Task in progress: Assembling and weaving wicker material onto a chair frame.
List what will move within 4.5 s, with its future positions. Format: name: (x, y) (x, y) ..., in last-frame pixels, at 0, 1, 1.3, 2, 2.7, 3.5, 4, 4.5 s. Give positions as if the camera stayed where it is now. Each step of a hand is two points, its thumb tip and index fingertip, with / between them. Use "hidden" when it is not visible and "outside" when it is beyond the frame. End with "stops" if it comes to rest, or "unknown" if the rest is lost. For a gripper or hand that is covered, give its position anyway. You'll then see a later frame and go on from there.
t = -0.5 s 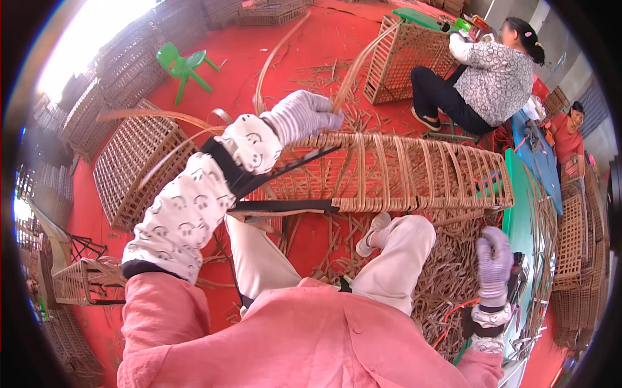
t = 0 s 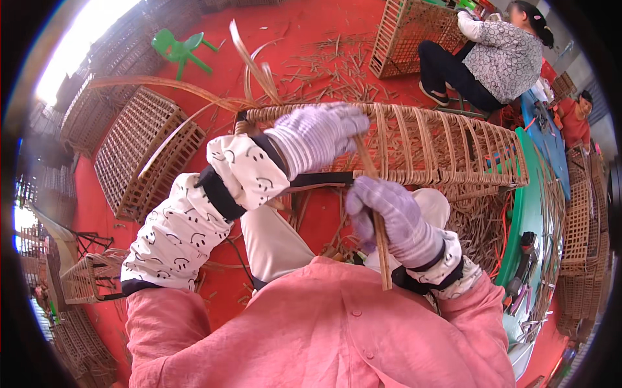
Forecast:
flat brown wicker strip: (373, 194) (342, 165) (348, 159) (344, 165) (348, 163) (350, 134) (339, 130) (335, 139)
partly woven wicker chair frame: (389, 147) (401, 155) (406, 151) (405, 155) (393, 156) (381, 152) stops
left hand: (344, 142)/(359, 126) (352, 197)/(333, 190) (348, 197)/(334, 190) (342, 184)/(334, 189) (349, 164)/(354, 165) (356, 165)/(356, 158) (348, 150)/(352, 151) (335, 148)/(347, 158)
right hand: (366, 178)/(349, 218) (322, 225)/(322, 234) (331, 215)/(326, 223) (333, 197)/(330, 199) (349, 196)/(350, 192) (356, 157)/(366, 172) (365, 182)/(369, 185) (363, 190)/(368, 183)

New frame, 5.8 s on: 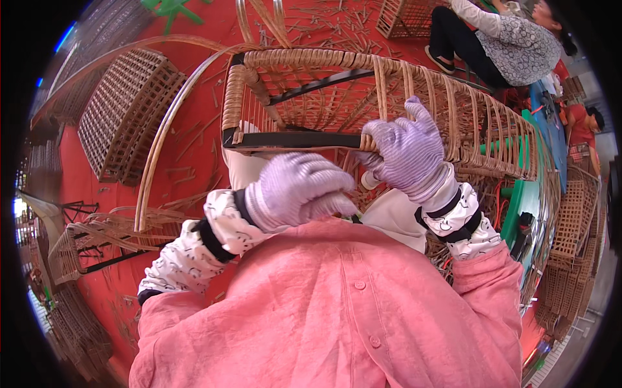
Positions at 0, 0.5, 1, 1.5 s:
flat brown wicker strip: (366, 143) (362, 139) (344, 112) (357, 150)
left hand: (345, 194)/(343, 183) (353, 121)/(348, 119) (340, 83)/(340, 90) (350, 197)/(358, 181)

